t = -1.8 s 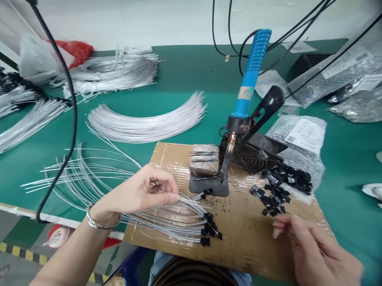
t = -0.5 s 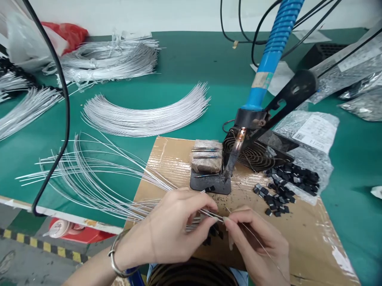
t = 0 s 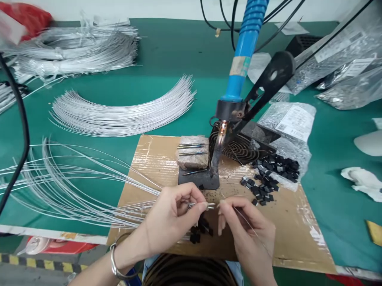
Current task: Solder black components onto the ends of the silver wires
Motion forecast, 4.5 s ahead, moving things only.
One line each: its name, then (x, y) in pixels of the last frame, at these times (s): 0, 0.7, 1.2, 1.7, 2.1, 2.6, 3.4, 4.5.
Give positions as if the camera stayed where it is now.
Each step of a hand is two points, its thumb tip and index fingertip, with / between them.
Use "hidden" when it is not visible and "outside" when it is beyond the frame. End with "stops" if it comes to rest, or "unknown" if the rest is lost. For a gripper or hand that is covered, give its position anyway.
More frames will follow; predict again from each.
right hand: (223, 202)/(220, 212) (218, 200)/(209, 196) (213, 204)/(208, 204) (216, 203)/(212, 212) (216, 201)/(210, 207) (215, 201)/(209, 206) (226, 202)/(214, 197) (216, 205)/(211, 204)

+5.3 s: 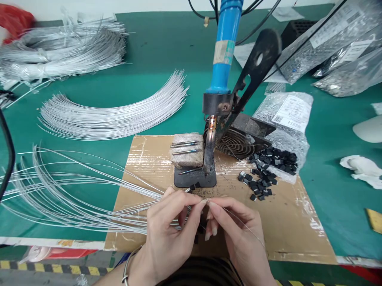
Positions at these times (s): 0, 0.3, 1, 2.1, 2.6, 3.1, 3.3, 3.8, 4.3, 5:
thin solder wire: (241, 222) (243, 217) (243, 217) (299, 230) (304, 230) (271, 220) (260, 219) (255, 221) (255, 222) (249, 224)
small black component: (253, 197) (253, 197) (253, 197) (254, 199) (258, 197) (230, 202) (220, 202) (215, 205) (215, 205) (211, 190)
left hand: (198, 207)/(205, 209) (200, 207)/(204, 214) (198, 206)/(203, 210) (201, 200)/(204, 202) (200, 198)/(204, 204) (200, 200)/(201, 207) (202, 202)/(203, 211) (208, 206)/(208, 215) (207, 203)/(210, 213) (202, 190)/(204, 198)
right hand: (212, 205)/(207, 207) (212, 206)/(210, 213) (213, 203)/(208, 210) (260, 205)/(255, 198) (263, 203)/(262, 201) (232, 197)/(230, 199) (221, 198)/(221, 198) (215, 201)/(214, 204) (217, 200)/(215, 204) (238, 199)/(236, 213)

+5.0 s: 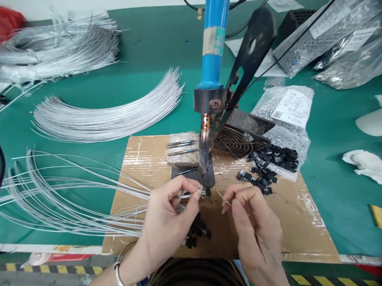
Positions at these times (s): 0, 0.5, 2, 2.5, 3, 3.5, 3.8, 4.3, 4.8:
thin solder wire: (248, 226) (241, 221) (241, 215) (241, 215) (241, 216) (242, 217) (241, 218) stops
small black component: (207, 192) (205, 183) stops
left hand: (199, 192)/(201, 200) (199, 183)/(200, 191) (196, 178)/(198, 185) stops
right hand: (236, 200)/(234, 215) (218, 197)/(223, 209) (215, 191)/(221, 203) (215, 191)/(220, 203) (216, 192)/(220, 203) (214, 192)/(220, 202) (214, 191)/(219, 203) (214, 192)/(218, 202) (213, 193)/(216, 200)

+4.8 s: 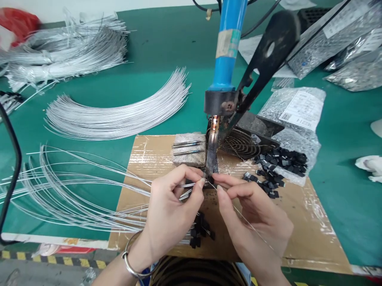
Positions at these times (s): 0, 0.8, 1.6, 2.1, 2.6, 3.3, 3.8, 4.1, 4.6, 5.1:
small bunch of silver wires: (116, 172) (117, 172) (115, 172) (115, 172) (115, 172) (104, 179) (83, 181) stops
thin solder wire: (246, 221) (242, 221) (240, 221) (240, 221) (241, 224) (317, 225) (292, 202) (297, 199) (293, 200) (292, 201)
small black component: (210, 182) (211, 182) (211, 183) (210, 183) (211, 183) (199, 189) (192, 193) stops
left hand: (201, 181)/(204, 188) (201, 182)/(204, 189) (201, 183)/(204, 190) (201, 184)/(203, 191) (201, 184)/(205, 190) (188, 189)/(191, 194) (160, 157)/(163, 158) (153, 124)/(152, 125) (138, 118)/(143, 118) (152, 120)/(149, 113)
right hand: (219, 195)/(223, 201) (218, 196)/(222, 202) (217, 195)/(220, 200) (217, 196)/(219, 200) (217, 196)/(218, 198) (286, 189)/(287, 189) (310, 194)/(278, 189) (314, 193)/(283, 192) (308, 191)/(279, 192) unknown

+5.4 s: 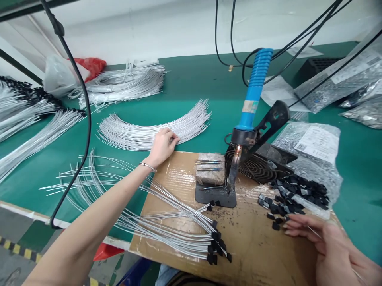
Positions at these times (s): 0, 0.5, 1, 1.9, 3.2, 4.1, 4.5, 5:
thin solder wire: (315, 233) (317, 235) (325, 246) (262, 249) (267, 254) (279, 244) (269, 241) (268, 240)
small bunch of silver wires: hidden hidden (153, 141) (147, 182) (154, 186) (160, 181) stops
right hand: (322, 219)/(298, 219) (315, 220)/(295, 220) (309, 219)/(294, 219) (239, 233)/(234, 245) (231, 234)/(236, 254) (258, 215)/(243, 225) (236, 217)/(229, 213) (234, 216)/(228, 218)

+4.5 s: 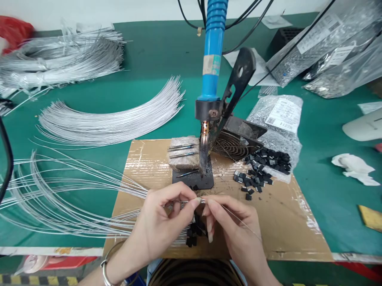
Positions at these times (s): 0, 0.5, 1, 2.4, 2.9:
left hand: (197, 199)/(197, 209) (194, 200)/(195, 212) (196, 203)/(195, 217) (194, 201)/(196, 212) (196, 199)/(196, 210)
right hand: (209, 201)/(202, 198) (206, 202)/(201, 204) (209, 202)/(206, 212) (209, 201)/(204, 209) (215, 197)/(204, 197)

